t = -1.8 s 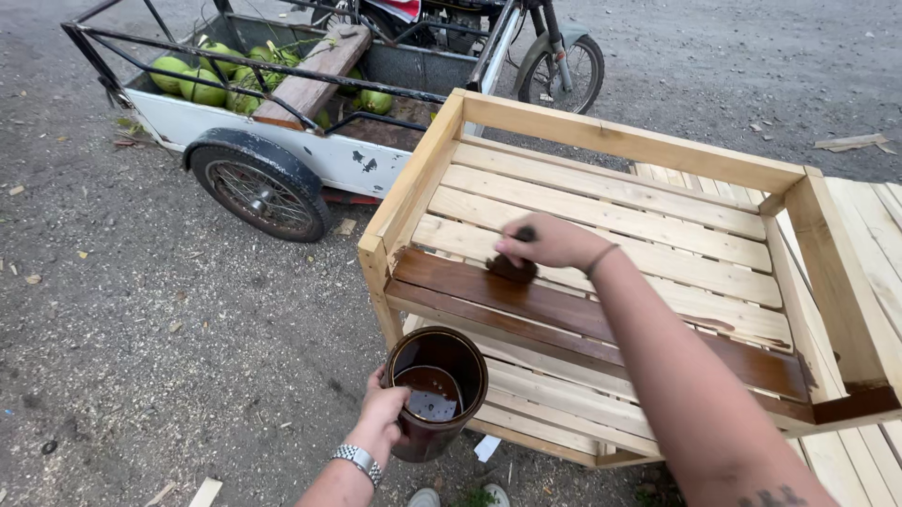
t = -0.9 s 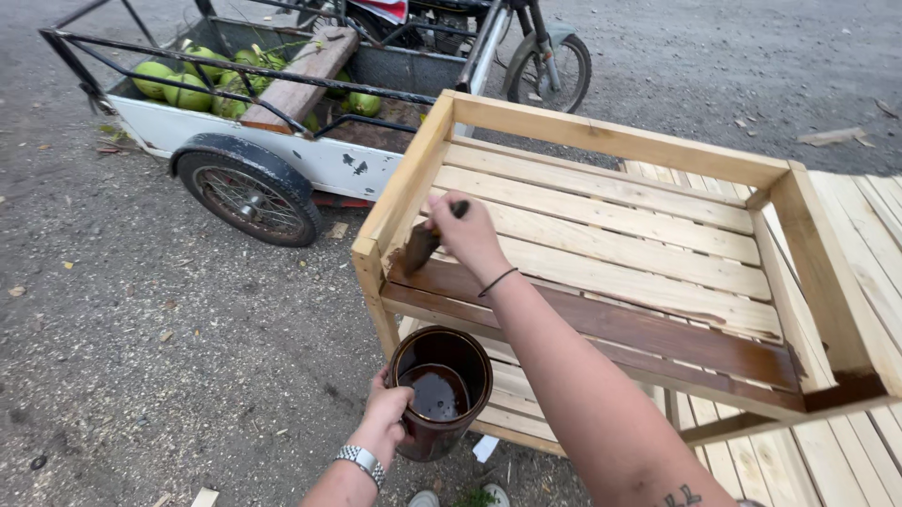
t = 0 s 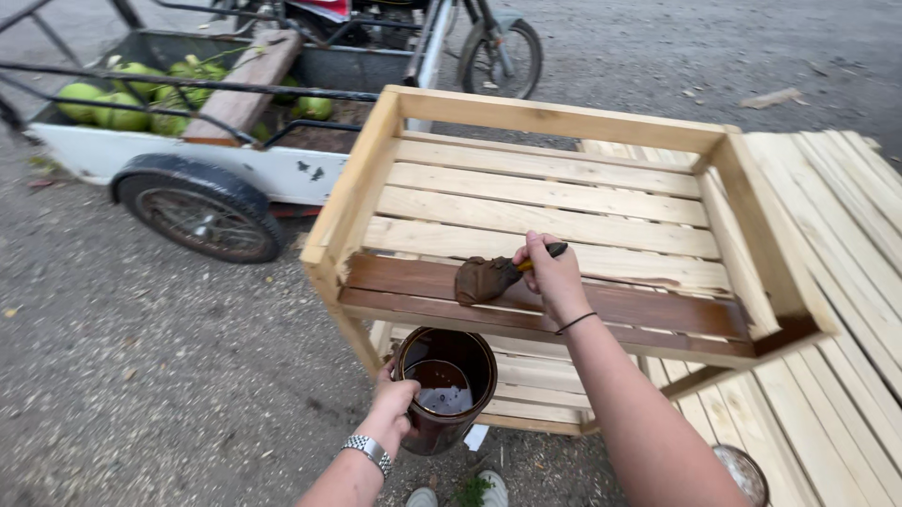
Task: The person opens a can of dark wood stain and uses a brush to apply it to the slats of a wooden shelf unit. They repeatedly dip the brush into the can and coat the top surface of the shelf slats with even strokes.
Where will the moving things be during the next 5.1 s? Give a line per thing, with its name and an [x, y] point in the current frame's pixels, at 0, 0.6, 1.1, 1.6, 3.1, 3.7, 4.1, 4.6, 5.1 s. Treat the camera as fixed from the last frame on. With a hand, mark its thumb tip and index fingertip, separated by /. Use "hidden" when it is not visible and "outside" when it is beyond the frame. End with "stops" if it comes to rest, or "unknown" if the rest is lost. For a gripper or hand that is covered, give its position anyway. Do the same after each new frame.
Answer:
open can of wood stain: [444, 387] [496, 390] [468, 387] [420, 391] [447, 388] [504, 399] [503, 415] [497, 420] [478, 410]
yellow-handled brush: [500, 273] [732, 289] [513, 285] [417, 264] [655, 318] [607, 343] [573, 352] [690, 378] [543, 358]
left hand: [421, 382]/[396, 348] [469, 382]/[453, 345] [440, 385]/[419, 352] [394, 394]/[369, 364] [422, 388]/[405, 350] [478, 395]/[461, 355] [478, 414]/[458, 374] [472, 417]/[451, 379] [458, 411]/[440, 372]
right hand: [531, 233]/[527, 254] [710, 248]/[720, 264] [465, 279]/[490, 289] [437, 223]/[432, 240] [680, 319]/[668, 324] [640, 382]/[627, 360] [583, 394]/[590, 379] [690, 411]/[704, 404] [538, 397]/[546, 392]

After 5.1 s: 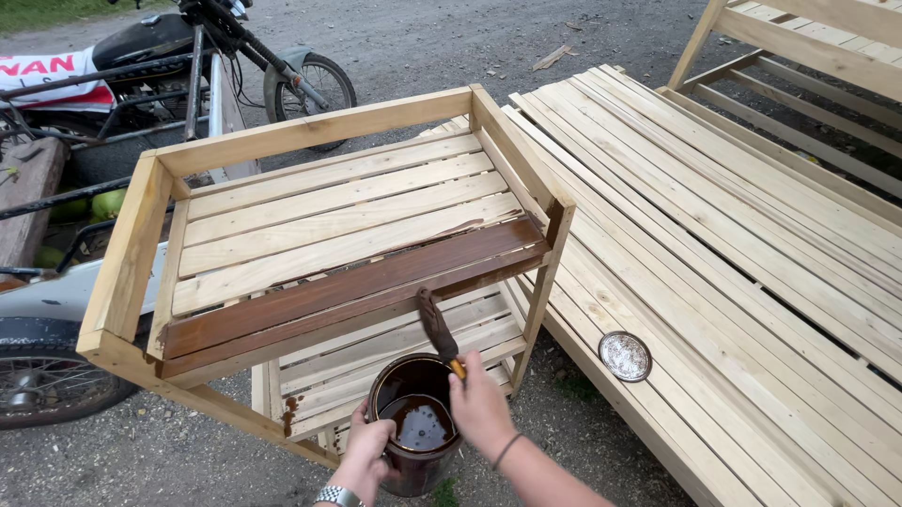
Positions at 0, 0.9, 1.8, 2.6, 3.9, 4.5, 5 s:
open can of wood stain: [416, 418] [425, 413] [434, 414] [424, 420] [441, 390] [425, 413] [431, 422]
yellow-handled brush: [443, 338] [494, 303] [517, 279] [516, 295] [503, 310] [485, 318] [574, 277]
left hand: [396, 430]/[368, 403] [399, 421]/[373, 394] [408, 423]/[382, 394] [398, 428]/[371, 401] [416, 401]/[386, 373] [401, 424]/[371, 399] [411, 438]/[377, 413]
right hand: [452, 375]/[458, 367] [499, 335]/[506, 334] [547, 290]/[545, 296] [508, 331]/[520, 326] [521, 338]/[528, 337] [499, 349]/[505, 353] [576, 308]/[580, 309]

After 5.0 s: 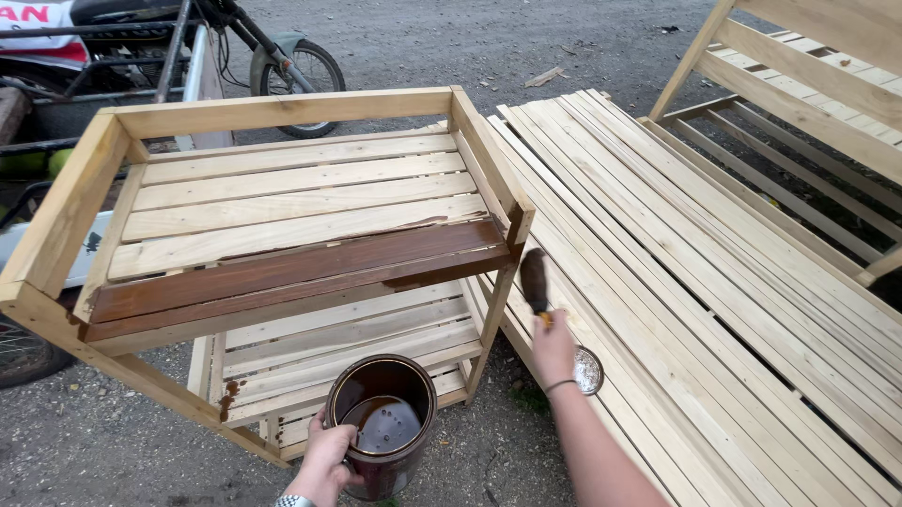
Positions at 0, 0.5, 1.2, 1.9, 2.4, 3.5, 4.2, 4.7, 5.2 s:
open can of wood stain: [381, 421] [388, 421] [390, 423] [397, 421] [397, 422] [396, 426] [366, 428] [339, 444] [331, 439]
yellow-handled brush: [537, 289] [519, 283] [528, 269] [530, 284] [535, 272] [516, 284] [429, 292] [418, 303] [452, 277]
left hand: [357, 435]/[326, 407] [362, 433]/[332, 407] [363, 434]/[335, 407] [370, 428]/[342, 402] [371, 438]/[343, 407] [372, 438]/[344, 411] [337, 445]/[310, 415] [308, 455]/[282, 423] [299, 451]/[278, 421]
right hand: [536, 319]/[540, 321] [529, 293]/[525, 305] [535, 282]/[531, 293] [532, 309]/[537, 313] [537, 307]/[540, 313] [515, 316]/[517, 318] [425, 328]/[432, 331] [440, 332]/[443, 327] [472, 294]/[469, 293]

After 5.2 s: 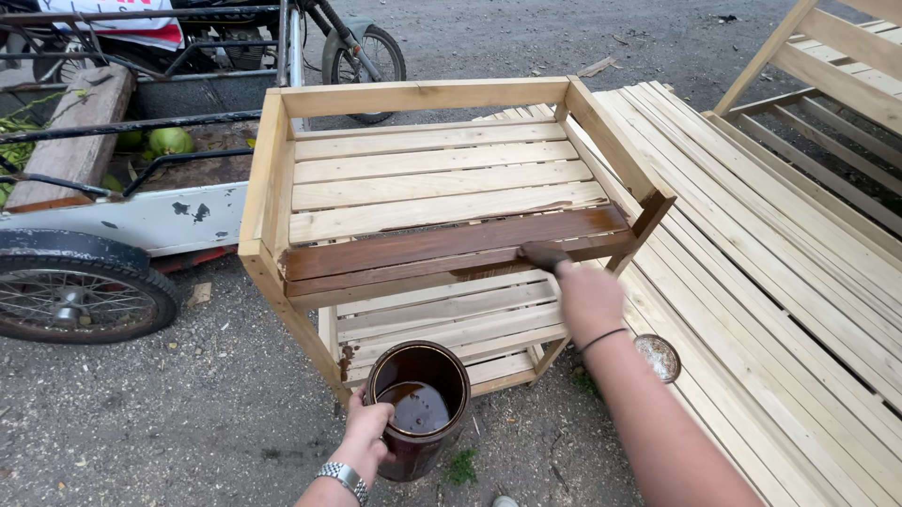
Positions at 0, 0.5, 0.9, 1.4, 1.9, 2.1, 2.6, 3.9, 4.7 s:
open can of wood stain: [417, 406] [403, 406] [410, 409] [402, 411] [395, 418] [390, 416] [383, 420] [408, 421] [418, 418]
yellow-handled brush: [550, 259] [468, 275] [574, 252] [406, 284] [566, 280] [472, 290] [460, 292] [528, 290] [556, 280]
left hand: [392, 414]/[366, 386] [377, 414]/[351, 385] [383, 417]/[358, 389] [376, 416]/[351, 387] [368, 425]/[341, 395] [362, 426]/[336, 395] [354, 427]/[329, 396] [383, 426]/[352, 400] [395, 428]/[362, 400]
right hand: [571, 276]/[566, 275] [507, 294]/[498, 294] [595, 273]/[589, 275] [434, 297]/[439, 297] [563, 316]/[574, 313] [459, 332]/[472, 320] [481, 323]/[487, 312] [532, 318]/[534, 315] [555, 303]/[555, 305]

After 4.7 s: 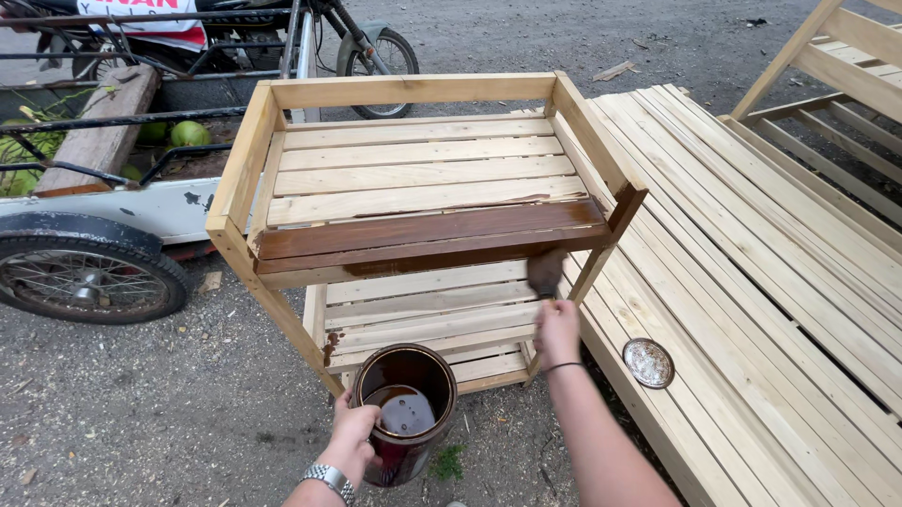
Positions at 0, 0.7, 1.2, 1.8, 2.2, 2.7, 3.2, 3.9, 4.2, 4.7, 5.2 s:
open can of wood stain: [403, 408] [413, 402] [413, 410] [390, 405] [384, 398] [382, 405] [374, 408] [376, 401] [377, 402] [379, 406] [400, 405]
yellow-handled brush: [545, 277] [610, 278] [437, 294] [619, 237] [595, 227] [535, 256] [470, 263] [401, 269] [527, 243] [404, 256] [472, 251]
left hand: [379, 416]/[350, 388] [389, 412]/[361, 384] [389, 419]/[359, 393] [365, 411]/[341, 382] [354, 407]/[331, 380] [352, 413]/[328, 389] [344, 418]/[319, 390] [348, 412]/[325, 383] [349, 412]/[324, 385] [352, 413]/[329, 387] [374, 413]/[349, 388]
right hand: [543, 301]/[543, 302] [603, 296]/[606, 297] [451, 322]/[461, 316] [638, 255]/[648, 253] [634, 206]/[644, 208] [525, 243]/[540, 253] [489, 234]/[495, 242] [421, 264]/[434, 267] [541, 227]/[550, 234] [431, 253]/[433, 247] [470, 251]/[468, 257]

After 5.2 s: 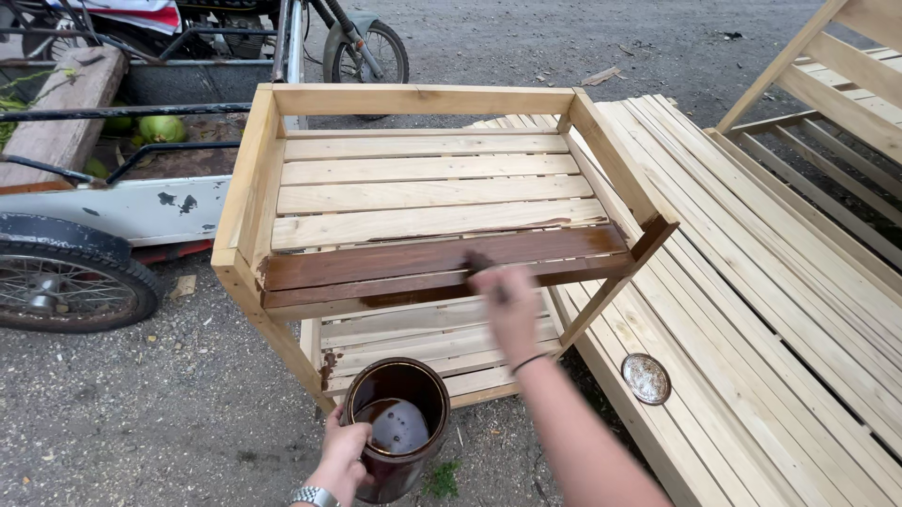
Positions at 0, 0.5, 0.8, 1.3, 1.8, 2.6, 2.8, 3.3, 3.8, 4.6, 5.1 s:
open can of wood stain: [396, 424] [401, 423] [408, 423] [405, 416] [368, 425] [334, 429] [325, 433] [311, 441] [315, 443] [330, 430] [338, 433]
yellow-handled brush: [483, 272] [534, 267] [595, 260] [567, 260] [386, 296] [364, 299] [331, 334] [488, 310] [331, 324] [455, 318] [467, 327]
left hand: [371, 434]/[341, 406] [377, 432]/[342, 405] [385, 433]/[351, 407] [382, 427]/[349, 402] [341, 433]/[313, 406] [303, 439]/[282, 405] [292, 441]/[271, 406] [277, 451]/[257, 413] [283, 453]/[264, 417] [295, 439]/[276, 403] [306, 442]/[290, 401]
right hand: [481, 272]/[479, 279] [561, 259]/[555, 263] [592, 262]/[588, 266] [594, 250]/[589, 256] [374, 324]/[380, 324] [350, 329]/[356, 330] [340, 350]/[340, 351] [510, 326]/[504, 326] [338, 359]/[332, 360] [472, 356]/[466, 352] [457, 362]/[459, 360]

